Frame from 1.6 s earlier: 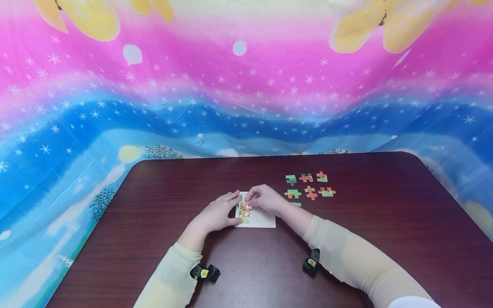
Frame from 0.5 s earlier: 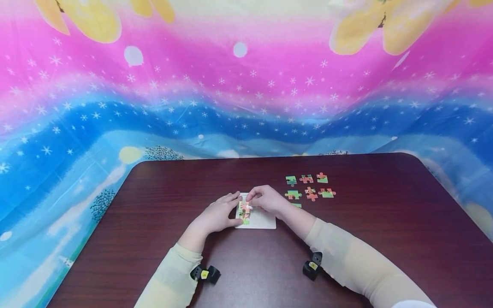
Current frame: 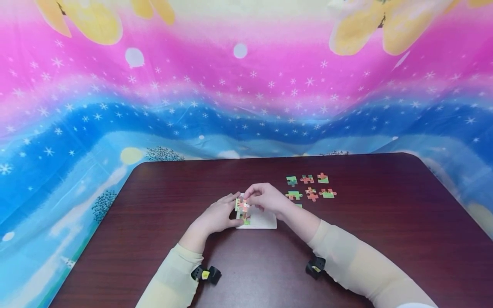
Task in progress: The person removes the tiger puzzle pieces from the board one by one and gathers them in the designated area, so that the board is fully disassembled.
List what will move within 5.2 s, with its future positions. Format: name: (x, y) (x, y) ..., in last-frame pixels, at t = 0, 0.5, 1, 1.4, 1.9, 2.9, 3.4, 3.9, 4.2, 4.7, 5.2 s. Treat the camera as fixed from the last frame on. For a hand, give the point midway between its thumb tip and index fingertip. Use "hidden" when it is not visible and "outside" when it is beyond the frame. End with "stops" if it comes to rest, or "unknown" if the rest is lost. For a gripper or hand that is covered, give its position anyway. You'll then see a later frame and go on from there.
orange tiger edge puzzle piece: (243, 205) (244, 204) (255, 202) (272, 199) (292, 198) (314, 202) (315, 206) stops
right hand: (248, 201) (249, 200) (260, 198) (278, 195) (298, 195) (320, 198) (321, 202) (321, 203) (321, 202) (319, 201) (316, 193)

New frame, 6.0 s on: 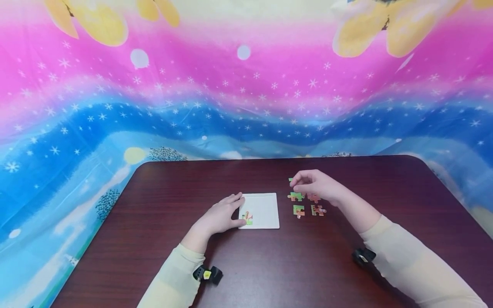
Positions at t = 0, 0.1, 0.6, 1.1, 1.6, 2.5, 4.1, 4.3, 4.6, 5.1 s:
right hand: (296, 189) (293, 189) (274, 191) (260, 195) (255, 202) (254, 215) stops

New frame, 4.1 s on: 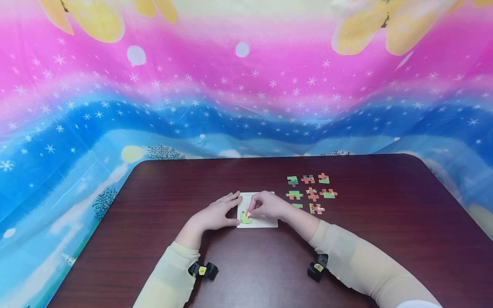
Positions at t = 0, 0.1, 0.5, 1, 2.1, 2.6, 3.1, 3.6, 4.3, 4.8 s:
green and orange corner puzzle piece: (246, 217) (246, 217) (246, 218) (247, 217) (253, 204) (268, 199) (295, 193) (319, 194) (334, 203) hidden
right hand: (253, 216) (253, 216) (252, 216) (252, 214) (260, 200) (276, 195) (304, 190) (327, 191) (341, 199) unknown

